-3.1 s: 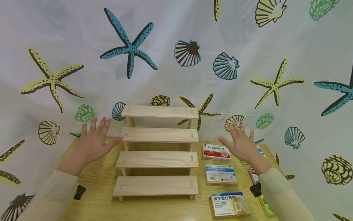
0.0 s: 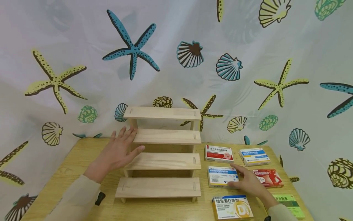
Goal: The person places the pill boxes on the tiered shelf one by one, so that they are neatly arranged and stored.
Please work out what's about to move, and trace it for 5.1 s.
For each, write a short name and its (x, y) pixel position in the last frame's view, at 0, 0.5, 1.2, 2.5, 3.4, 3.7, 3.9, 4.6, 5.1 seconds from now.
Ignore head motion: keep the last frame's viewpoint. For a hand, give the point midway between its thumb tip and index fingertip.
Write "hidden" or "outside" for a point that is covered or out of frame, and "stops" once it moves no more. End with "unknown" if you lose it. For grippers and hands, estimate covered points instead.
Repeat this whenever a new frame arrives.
white and blue pill box with yellow stripe: (223, 177) (224, 176) (223, 177) (224, 162) (216, 145) (209, 139) (205, 135) (188, 124) (173, 118)
right hand: (214, 166) (214, 168) (214, 170) (216, 156) (208, 142) (202, 138) (198, 134) (184, 123) (171, 118)

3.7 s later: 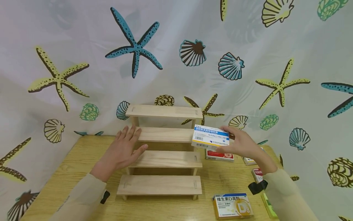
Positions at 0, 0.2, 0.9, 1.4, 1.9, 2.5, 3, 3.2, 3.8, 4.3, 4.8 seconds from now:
white and blue pill box with yellow stripe: (211, 138) (207, 134) (190, 122) (175, 117) (164, 109) (154, 105) (151, 107) (151, 107) (150, 108) stops
right hand: (204, 136) (200, 133) (186, 122) (172, 116) (162, 110) (152, 108) (148, 109) (149, 108) (148, 108) (147, 108) (152, 101)

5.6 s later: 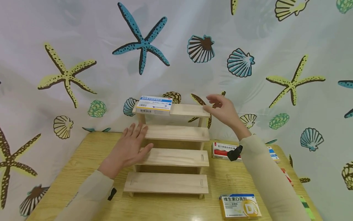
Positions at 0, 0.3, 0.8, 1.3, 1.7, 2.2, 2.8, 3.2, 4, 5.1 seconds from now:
white and red pill box: (225, 151) (225, 151) (225, 151) (225, 151) (225, 151) (225, 151) (232, 152) (232, 152) (230, 152) (232, 148)
right hand: (193, 103) (201, 109) (210, 119) (214, 128) (215, 135) (216, 141) (216, 142) (216, 144) (217, 148) (216, 144)

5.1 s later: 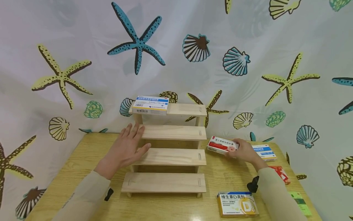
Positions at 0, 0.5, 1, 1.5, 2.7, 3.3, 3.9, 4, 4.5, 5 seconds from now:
white and red pill box: (223, 146) (226, 136) (230, 125) (230, 115) (214, 108) (201, 106) (192, 107) (192, 107) (187, 107) (187, 107)
right hand: (213, 143) (217, 136) (221, 125) (221, 118) (206, 110) (196, 108) (187, 109) (187, 109) (183, 108) (182, 107)

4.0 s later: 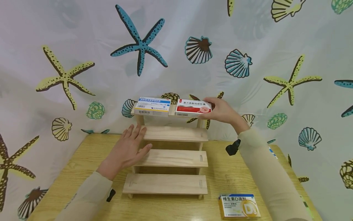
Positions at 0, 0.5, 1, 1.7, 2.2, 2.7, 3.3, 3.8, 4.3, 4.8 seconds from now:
right hand: (189, 110) (185, 109) (184, 109) (183, 110) (183, 110) (184, 107) (203, 109) (218, 132) (223, 152) (223, 165)

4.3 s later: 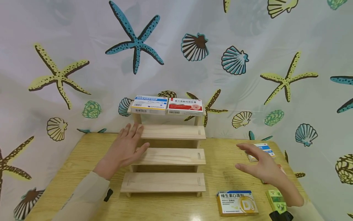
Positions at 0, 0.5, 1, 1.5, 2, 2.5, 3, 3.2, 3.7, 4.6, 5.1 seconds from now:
white and orange vitamin D box: (237, 203) (237, 203) (237, 203) (237, 202) (237, 202) (237, 202) (237, 202) (236, 200) (229, 181) (190, 143) (175, 136)
right hand: (221, 150) (220, 162) (221, 174) (221, 184) (220, 189) (222, 191) (223, 192) (223, 190) (217, 174) (184, 139) (169, 134)

